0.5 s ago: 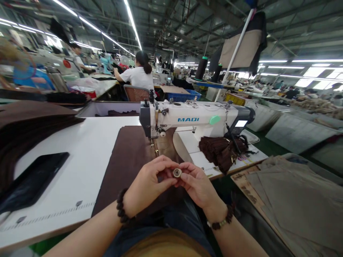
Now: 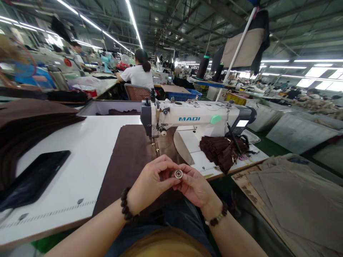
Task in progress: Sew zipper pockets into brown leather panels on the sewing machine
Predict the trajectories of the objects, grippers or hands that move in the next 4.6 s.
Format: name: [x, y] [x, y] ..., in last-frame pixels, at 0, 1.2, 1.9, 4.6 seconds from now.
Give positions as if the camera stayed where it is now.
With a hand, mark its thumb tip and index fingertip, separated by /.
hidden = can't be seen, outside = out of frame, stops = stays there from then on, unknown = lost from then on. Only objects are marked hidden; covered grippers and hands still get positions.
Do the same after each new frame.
empty silver metal bobbin: [178, 173] hidden [156, 160] [207, 113]
left hand: [178, 177]/[181, 173] [156, 164]/[157, 166] [157, 157]/[160, 161] [156, 158]/[157, 161]
right hand: [182, 176]/[177, 170] [164, 138]/[163, 135] [157, 162]/[153, 159] [210, 110]/[206, 112]

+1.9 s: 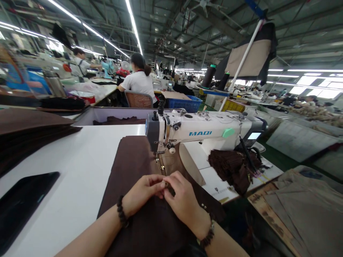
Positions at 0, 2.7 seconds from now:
empty silver metal bobbin: [166, 185] [226, 130]
right hand: [166, 187]/[162, 183] [230, 127]/[223, 127]

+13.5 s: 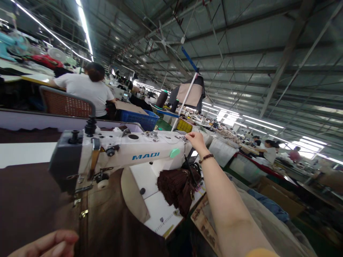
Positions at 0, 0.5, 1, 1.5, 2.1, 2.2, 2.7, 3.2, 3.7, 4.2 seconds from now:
right hand: [185, 136]/[187, 137] [189, 133]/[189, 132] [188, 136]/[190, 133] [186, 136]/[189, 134] [103, 181]/[95, 196] [103, 182]/[98, 194] [103, 182]/[100, 193] [106, 180]/[99, 196] [147, 188]/[147, 191] [143, 195]/[140, 192]

